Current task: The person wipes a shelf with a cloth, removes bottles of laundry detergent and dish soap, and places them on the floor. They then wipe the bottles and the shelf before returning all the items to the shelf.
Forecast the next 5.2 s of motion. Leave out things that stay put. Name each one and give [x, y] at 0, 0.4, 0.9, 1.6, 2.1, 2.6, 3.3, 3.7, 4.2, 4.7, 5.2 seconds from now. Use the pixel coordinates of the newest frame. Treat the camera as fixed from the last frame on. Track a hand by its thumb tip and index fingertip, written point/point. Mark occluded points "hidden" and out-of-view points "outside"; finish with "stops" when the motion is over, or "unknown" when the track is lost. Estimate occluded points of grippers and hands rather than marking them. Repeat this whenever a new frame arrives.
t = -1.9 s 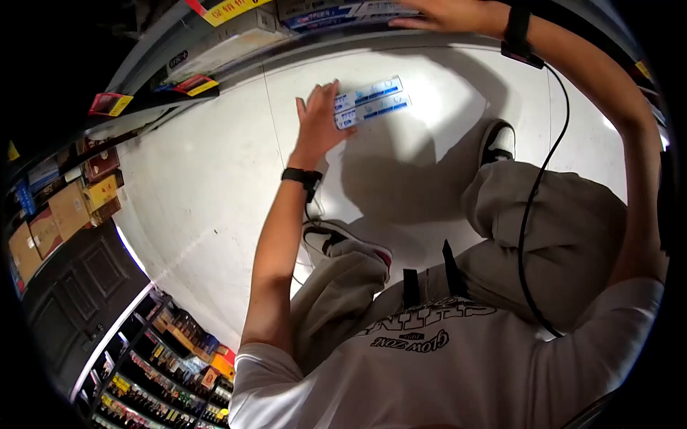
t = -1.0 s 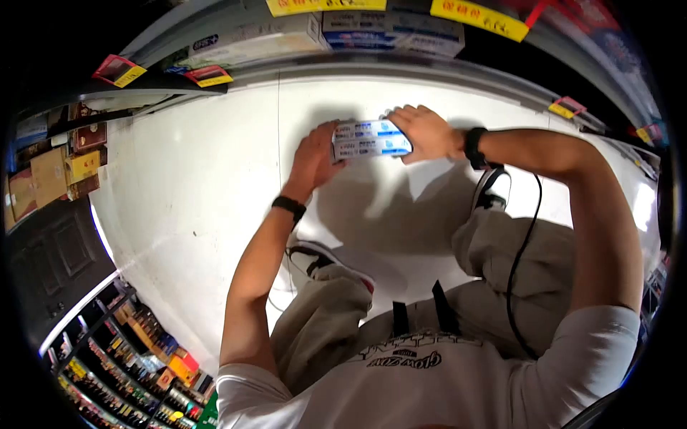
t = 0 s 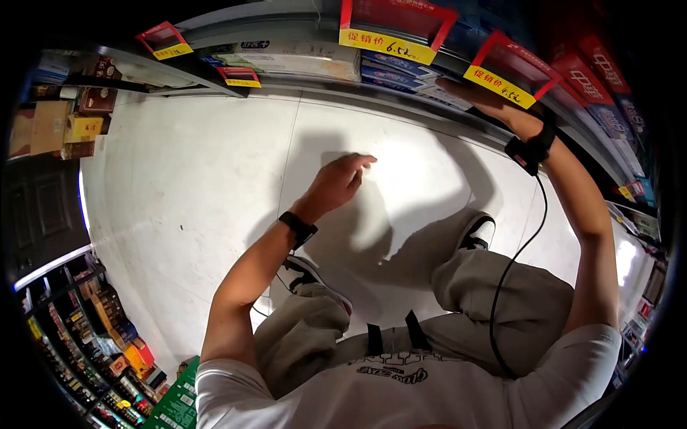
pair of white and blue toothpaste boxes: [413, 79] [405, 68] [422, 82] [422, 82] [422, 82] [422, 82] [422, 82] hidden hidden hidden hidden
gray cleaning cloth: hidden hidden outside [202, 1] [280, 46] [264, 66] [290, 134] [163, 192] outside hidden outside
left hand: [362, 171]/[375, 159] [357, 173]/[368, 169] outside outside [304, 77]/[302, 49] [316, 103]/[285, 80] [294, 166]/[278, 133] [164, 224]/[148, 182] outside unknown
right hand: [457, 72]/[452, 62] [472, 80]/[473, 65] [475, 99]/[478, 88] [488, 112]/[491, 100] [490, 78]/[474, 72] [490, 109]/[478, 111] [334, 164]/[342, 172] [200, 230]/[209, 227] outside unknown

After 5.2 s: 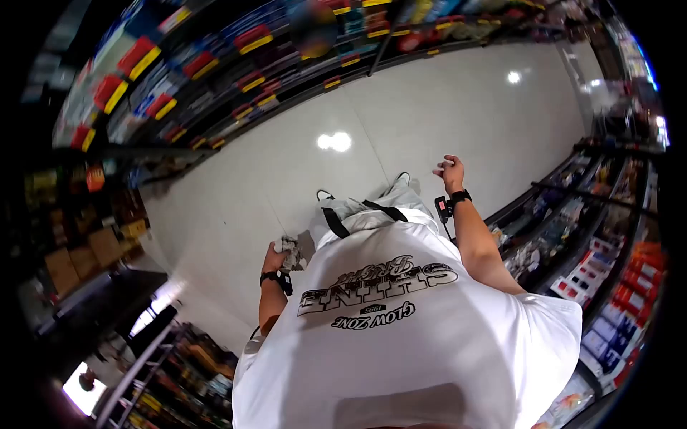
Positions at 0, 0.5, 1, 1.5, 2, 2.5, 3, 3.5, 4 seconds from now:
gray cleaning cloth: [290, 252] [382, 165] [379, 138] [443, 78] [447, 96] [406, 82] [389, 87] stops
left hand: [289, 248]/[273, 236] [383, 162]/[370, 146] [384, 144]/[372, 135] [443, 80]/[435, 73] [448, 96]/[437, 90] [406, 85]/[399, 79] [387, 87]/[387, 82] [385, 85]/[384, 81] [404, 66]/[398, 59]
right hand: [439, 160]/[442, 154] [491, 213]/[489, 212] [502, 175]/[498, 177] [512, 73]/[507, 74] [468, 58]/[467, 62] [423, 72]/[422, 73] [400, 56]/[398, 55] [415, 38]/[417, 32] [411, 42]/[407, 34]

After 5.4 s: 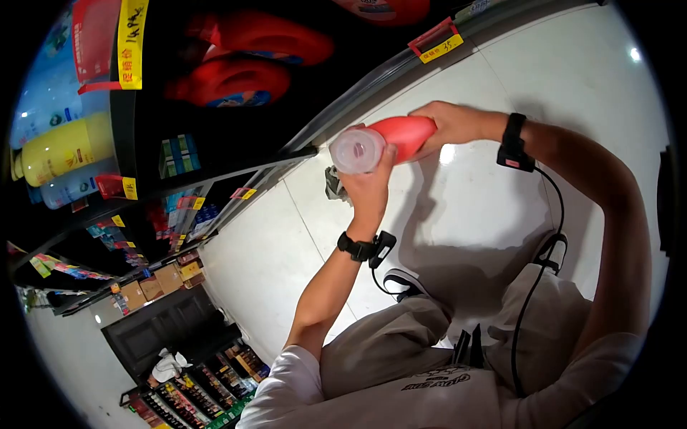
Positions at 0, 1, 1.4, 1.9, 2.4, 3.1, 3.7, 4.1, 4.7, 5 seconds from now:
pinkish-red detergent bottle with clear cap: [389, 142] [388, 115] [387, 116] stops
red detergent bottle with red cap and blue label: [268, 39] [259, 47] [264, 48] [297, 54] [308, 44] [286, 87] [484, 100] [473, 61] [476, 79] [476, 79]
red detergent bottle with red cap and blue label: [234, 84] [234, 84] [234, 84] [234, 84] [234, 84] [234, 84] [234, 84] [234, 84] [237, 89] [230, 97]
left hand: [390, 140]/[357, 125] [388, 122]/[347, 110] [380, 120]/[342, 111] [367, 141]/[333, 117] [255, 30]/[248, 18] [297, 107]/[210, 94] [515, 121]/[474, 81] [427, 86]/[410, 52] [183, 73]/[166, 67] [194, 97]/[173, 87]
right hand: [417, 148]/[408, 134] [274, 44]/[276, 13] [270, 51]/[269, 37] [318, 65]/[311, 45] [319, 54]/[318, 30] [354, 60]/[335, 30] [525, 116]/[506, 89] [515, 77]/[497, 47] [450, 224]/[432, 226] [329, 205]/[307, 196]

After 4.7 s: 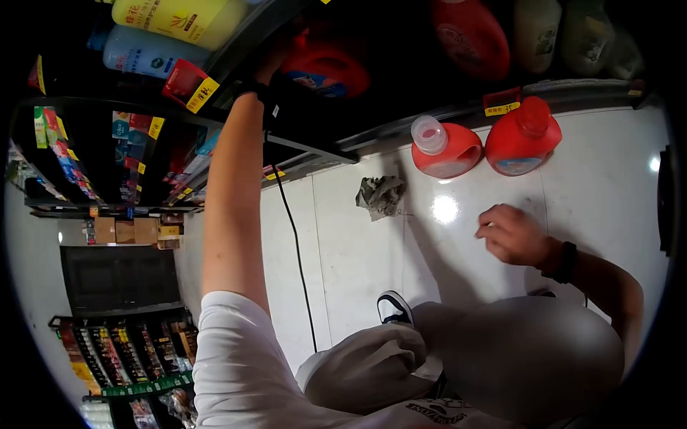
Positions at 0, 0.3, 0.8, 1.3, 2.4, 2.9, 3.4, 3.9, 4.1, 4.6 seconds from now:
red detergent bottle with red cap and blue label: [325, 68] [315, 71] [342, 84] [342, 110] [436, 246] [537, 213] [547, 204] stops
pinkish-red detergent bottle with clear cap: hidden hidden hidden hidden [344, 39] [344, 39] [344, 39] [338, 41] [334, 44] [328, 55]
left hand: [293, 27]/[277, 14] [289, 52]/[272, 34] [299, 107]/[272, 93] [315, 136]/[288, 126] [449, 259]/[430, 217] [541, 226]/[541, 199] [404, 143]/[406, 141] [311, 20]/[299, 13] [305, 18]/[298, 8] [307, 35]/[301, 33]
right hand: [485, 240]/[473, 236] [403, 187]/[389, 171] [347, 95]/[341, 75] [364, 98]/[352, 89] [482, 251]/[485, 235] [563, 210]/[564, 196] [548, 248]/[554, 240] [451, 256]/[452, 252] [460, 248]/[460, 246] [462, 256]/[464, 254]

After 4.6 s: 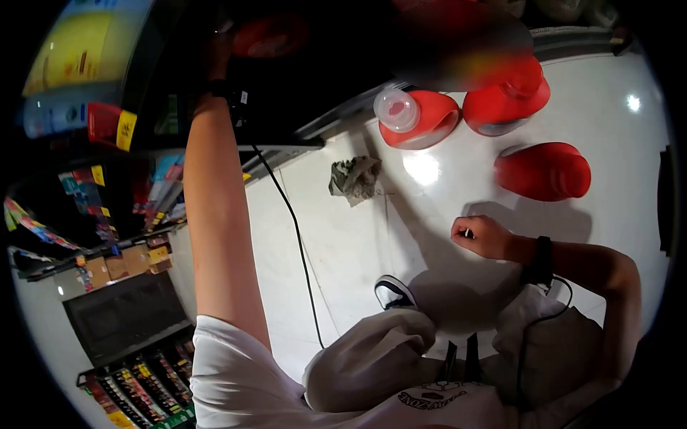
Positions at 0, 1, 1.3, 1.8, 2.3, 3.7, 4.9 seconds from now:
pinkish-red detergent bottle with clear cap: [268, 36] [288, 121] [307, 116] [340, 225] [431, 195] [444, 167] [444, 167]
left hand: [241, 19]/[234, 19] [277, 158]/[251, 156] [315, 143]/[273, 138] [308, 236]/[286, 230] [416, 225]/[387, 185] outside unknown
right hand: [452, 235]/[454, 232] [308, 110]/[305, 99] [295, 88]/[290, 88] [346, 243]/[327, 232] [451, 205]/[443, 184] [459, 4]/outside unknown

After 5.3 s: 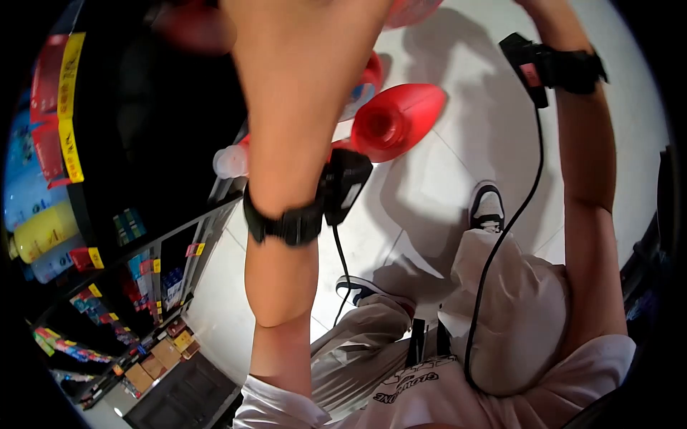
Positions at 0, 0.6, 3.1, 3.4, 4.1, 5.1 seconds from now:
pinkish-red detergent bottle with clear cap: [411, 11] [398, 36] [395, 24] stops
pinkish-red detergent bottle with clear cap: [193, 27] [193, 27] [193, 27] [193, 27] [179, 23] [198, 104]
left hand: outside [367, 20]/outside unknown
right hand: outside [422, 16]/outside unknown

